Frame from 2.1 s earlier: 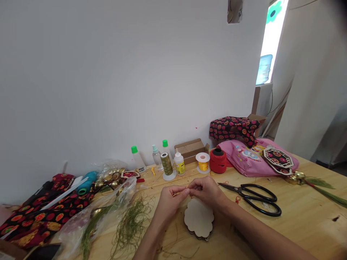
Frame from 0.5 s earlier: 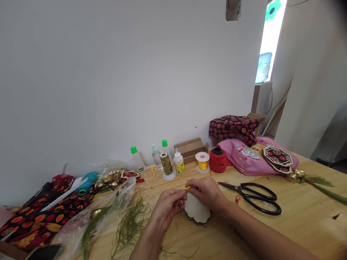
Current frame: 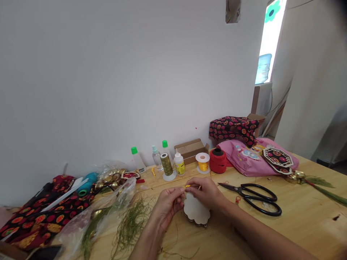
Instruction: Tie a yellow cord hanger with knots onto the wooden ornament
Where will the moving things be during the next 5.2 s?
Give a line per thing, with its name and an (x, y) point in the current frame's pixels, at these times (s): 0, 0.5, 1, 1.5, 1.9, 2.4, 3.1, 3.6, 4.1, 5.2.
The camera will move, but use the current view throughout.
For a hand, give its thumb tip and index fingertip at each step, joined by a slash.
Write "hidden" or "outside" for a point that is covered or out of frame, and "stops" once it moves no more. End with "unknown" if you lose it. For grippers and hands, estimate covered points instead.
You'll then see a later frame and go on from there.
flower-shaped wooden ornament: (196, 207) (198, 211) (200, 216) (200, 216) (200, 217) (201, 216) (210, 224) (214, 227) (210, 223) (206, 218)
yellow cord: (187, 187) (186, 186) (189, 191) (188, 191) (187, 189) (186, 189) (190, 187) (187, 190) (189, 194) (190, 189)
left hand: (185, 188)/(185, 193) (184, 185)/(184, 186) (188, 189)/(187, 190) (185, 186)/(186, 185) (186, 187)/(187, 187) (181, 185)/(181, 185) (187, 187)/(187, 187) (190, 192)/(192, 190) (187, 189)/(186, 196) (188, 189)/(188, 193)
right hand: (188, 188)/(185, 189) (187, 187)/(186, 194) (192, 188)/(194, 200) (187, 184)/(186, 186) (190, 188)/(189, 189) (189, 184)/(190, 185) (190, 180)/(192, 182) (188, 185)/(189, 188) (187, 190)/(187, 186) (190, 181)/(191, 188)

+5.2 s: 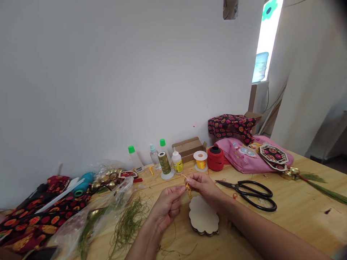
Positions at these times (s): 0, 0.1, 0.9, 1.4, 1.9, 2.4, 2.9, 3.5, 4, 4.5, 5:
flower-shaped wooden ornament: (204, 215) (204, 215) (204, 216) (210, 216) (212, 215) (212, 212) (212, 211) (212, 213) (211, 212) (205, 208) (205, 207)
right hand: (188, 179)/(189, 186) (187, 180)/(189, 186) (187, 179)/(190, 184) (186, 181)/(188, 185) (185, 185)/(187, 188) (188, 180)/(189, 184) (189, 181)/(190, 187) (188, 179)/(189, 182) (187, 182)/(188, 184) (188, 183)/(185, 179) (188, 184)/(186, 177)

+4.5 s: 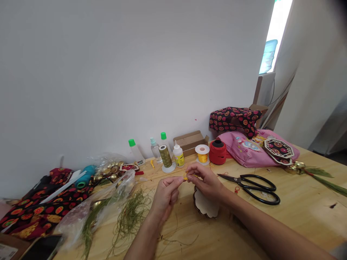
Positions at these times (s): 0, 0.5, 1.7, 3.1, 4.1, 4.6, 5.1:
right hand: (189, 176)/(187, 172) (189, 177)/(187, 171) (189, 177)/(188, 171) (188, 178)/(189, 176) (189, 176)/(194, 171) stops

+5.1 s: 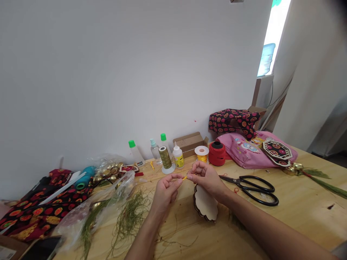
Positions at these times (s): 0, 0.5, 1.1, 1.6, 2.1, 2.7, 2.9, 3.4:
flower-shaped wooden ornament: (205, 202) (205, 202) (205, 202) (203, 206) (212, 213) (210, 218) (209, 218) (199, 218)
yellow cord: (185, 178) (186, 180) (187, 181) (184, 182) (193, 183) (189, 186) (188, 183) (191, 179)
left hand: (182, 179)/(182, 179) (184, 180)/(184, 181) (184, 180)/(187, 183) (186, 179)/(188, 184) (189, 182)/(190, 182) (186, 180)/(185, 182) (183, 175)/(187, 173) (190, 181)/(193, 180)
right hand: (189, 176)/(194, 172) (189, 177)/(194, 172) (189, 177)/(192, 173) (186, 184)/(184, 184) (189, 175)/(191, 178) (187, 184)/(186, 185) (187, 179)/(188, 183) (191, 169)/(192, 172)

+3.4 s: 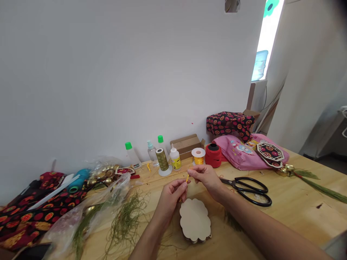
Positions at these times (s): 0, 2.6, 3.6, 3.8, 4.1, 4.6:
flower-shaped wooden ornament: (195, 220) hidden (198, 219) (198, 220) (200, 227) (196, 221)
yellow cord: (188, 181) (186, 182) (190, 188) (190, 188) (187, 193) (183, 194)
right hand: (188, 171)/(188, 174) (183, 163)/(184, 169) (183, 175)/(185, 179) (184, 176)/(185, 178) (183, 177)/(184, 180) (179, 181)/(179, 185)

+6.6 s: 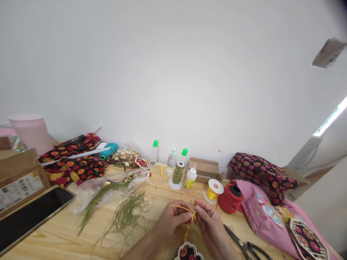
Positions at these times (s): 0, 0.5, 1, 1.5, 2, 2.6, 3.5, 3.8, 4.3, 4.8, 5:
flower-shaped wooden ornament: (189, 253) outside outside outside outside stops
yellow cord: (192, 216) (191, 219) (190, 216) (198, 222) (189, 214) (191, 215) (191, 215) (192, 215) (192, 215) stops
left hand: (192, 216)/(191, 213) (193, 216)/(192, 213) (198, 224)/(192, 214) (199, 224)/(200, 227) (190, 209)/(193, 213) (192, 212)/(196, 212) (194, 213)/(199, 213) (194, 213)/(200, 216) (194, 215)/(199, 220) (194, 217)/(200, 216) (195, 220)/(200, 216)
right hand: (197, 209)/(196, 203) (207, 202)/(205, 197) (192, 217)/(191, 212) (199, 213)/(199, 206) (196, 211)/(195, 205) (194, 216)/(193, 212) (195, 215)/(192, 209) (195, 216)/(192, 209) (194, 214)/(192, 211) stops

